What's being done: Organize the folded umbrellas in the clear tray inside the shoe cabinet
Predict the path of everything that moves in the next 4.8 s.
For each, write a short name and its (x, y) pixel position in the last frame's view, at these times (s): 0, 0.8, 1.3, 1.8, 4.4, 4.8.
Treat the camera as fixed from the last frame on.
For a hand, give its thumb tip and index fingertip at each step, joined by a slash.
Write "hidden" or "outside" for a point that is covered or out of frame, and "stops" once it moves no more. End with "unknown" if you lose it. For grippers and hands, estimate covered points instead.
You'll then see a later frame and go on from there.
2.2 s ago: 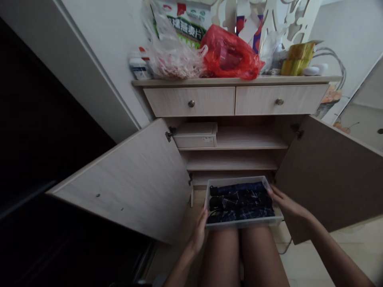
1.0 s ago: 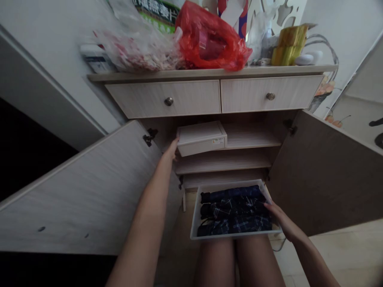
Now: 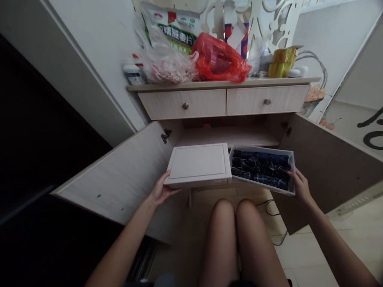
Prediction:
light wood cabinet door: (133, 179) (133, 179) (133, 179) (133, 179) (165, 180) (196, 157)
light wood cabinet door: (326, 171) (326, 171) (326, 171) (326, 171) (292, 170) (262, 155)
white plastic drawer case: (199, 166) (218, 172) (229, 153) (226, 137) (225, 130) hidden
left hand: (172, 173)/(177, 171) (188, 174)/(194, 175) (202, 154)/(209, 157) (202, 134)/(207, 140) (176, 184)/(168, 177) (216, 157)/(217, 156)
right hand: (287, 171)/(284, 164) (263, 166)/(259, 163) unknown

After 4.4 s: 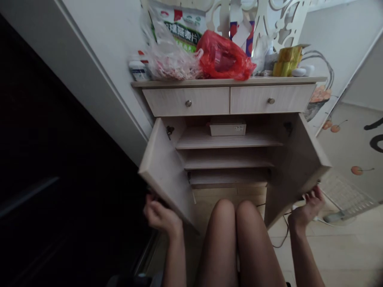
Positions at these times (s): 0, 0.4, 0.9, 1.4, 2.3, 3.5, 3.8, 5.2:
light wood cabinet door: (166, 175) (197, 155) (195, 151) (195, 150) (195, 152) (195, 150) (196, 151) (144, 180)
light wood cabinet door: (294, 171) (264, 155) (262, 150) (261, 148) (263, 149) (260, 149) (261, 150) (322, 174)
left hand: (177, 180)/(169, 173) (218, 155)/(218, 154) (224, 144)/(225, 143) (224, 140)/(225, 140) (211, 145)/(213, 135) (226, 137)/(224, 136) (224, 142)/(225, 143) (104, 203)/(109, 192)
right hand: (307, 193)/(308, 182) (247, 154)/(247, 156) (237, 142)/(237, 143) (235, 138)/(235, 139) (245, 145)/(246, 127) (233, 136)/(235, 133) (236, 140)/(236, 140) outside/(363, 197)

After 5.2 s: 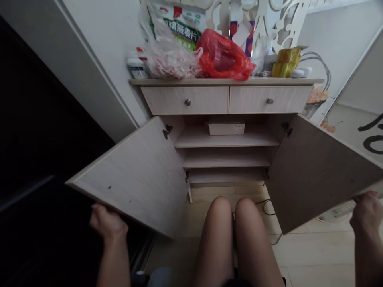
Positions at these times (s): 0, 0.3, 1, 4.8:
light wood cabinet door: (142, 179) (131, 176) stops
white plastic drawer case: (226, 128) (226, 128) (228, 128) (191, 131)
left hand: (102, 202)/(106, 191) (173, 175)/(162, 164) (215, 133)/(214, 125) (195, 138)/(193, 132)
right hand: (375, 193)/(356, 195) (294, 173)/(301, 162) (241, 128)/(239, 127) (233, 137)/(231, 128)

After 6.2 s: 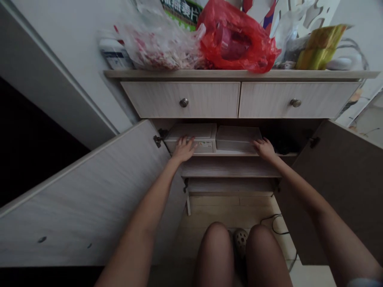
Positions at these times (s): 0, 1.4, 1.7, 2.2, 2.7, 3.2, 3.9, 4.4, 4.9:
light wood cabinet door: (108, 202) (135, 199) (185, 185) (197, 165) (196, 161) (195, 160) (195, 167) stops
light wood cabinet door: (340, 191) (344, 201) (299, 185) (277, 165) (277, 161) (277, 160) (282, 168) stops
clear plastic tray: (239, 140) (246, 143) stops
left hand: (196, 145)/(193, 138) (81, 250)/(93, 234) (187, 209)/(188, 199) (230, 159)/(231, 159) (232, 151)/(231, 151) (232, 149)/(232, 149) (205, 141)/(215, 163) unknown
right hand: (255, 146)/(251, 143) outside/(382, 246) (319, 218)/(304, 205) (247, 155)/(246, 157) (244, 148)/(244, 151) (243, 145)/(243, 148) (277, 140)/(267, 160) unknown

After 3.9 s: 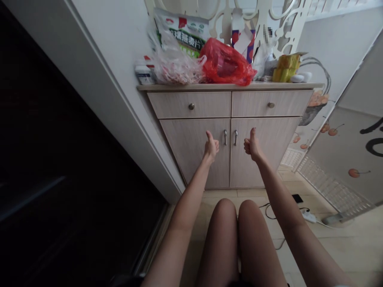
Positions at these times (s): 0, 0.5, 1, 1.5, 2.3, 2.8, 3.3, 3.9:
light wood cabinet door: (199, 153) (199, 153) (199, 153) (200, 154) (167, 180) (146, 181) (138, 178) (138, 178)
light wood cabinet door: (262, 151) (262, 151) (262, 151) (263, 151) (291, 171) (304, 172) (318, 173) (318, 173)

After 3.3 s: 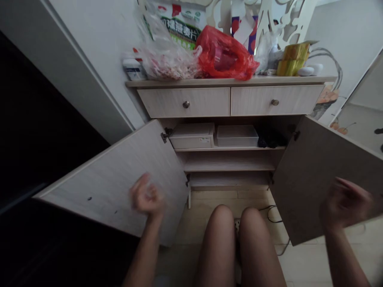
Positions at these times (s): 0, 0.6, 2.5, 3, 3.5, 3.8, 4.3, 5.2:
clear plastic tray: (236, 136) (237, 136) (235, 200) (237, 201) (236, 203) (237, 203) (236, 200) (237, 205)
navy plaid folded umbrella: hidden hidden (262, 138) (245, 162) (233, 189) (233, 185) stops
black plaid folded umbrella: hidden hidden hidden (268, 136) (268, 136) (268, 136) (268, 136) (240, 195)
left hand: (154, 185)/(148, 175) (223, 139)/(224, 142) (205, 213)/(212, 218) (207, 211)/(212, 207) (207, 213)/(211, 207) (207, 213)/(212, 211) (204, 212)/(212, 215) (206, 211)/(210, 204)
right hand: (333, 183)/(327, 172) (252, 135)/(255, 141) (260, 143)/(260, 139) (269, 171)/(263, 163) (256, 191)/(247, 188) (252, 173)/(251, 172) (267, 145)/(270, 139) (267, 199)/(260, 190)

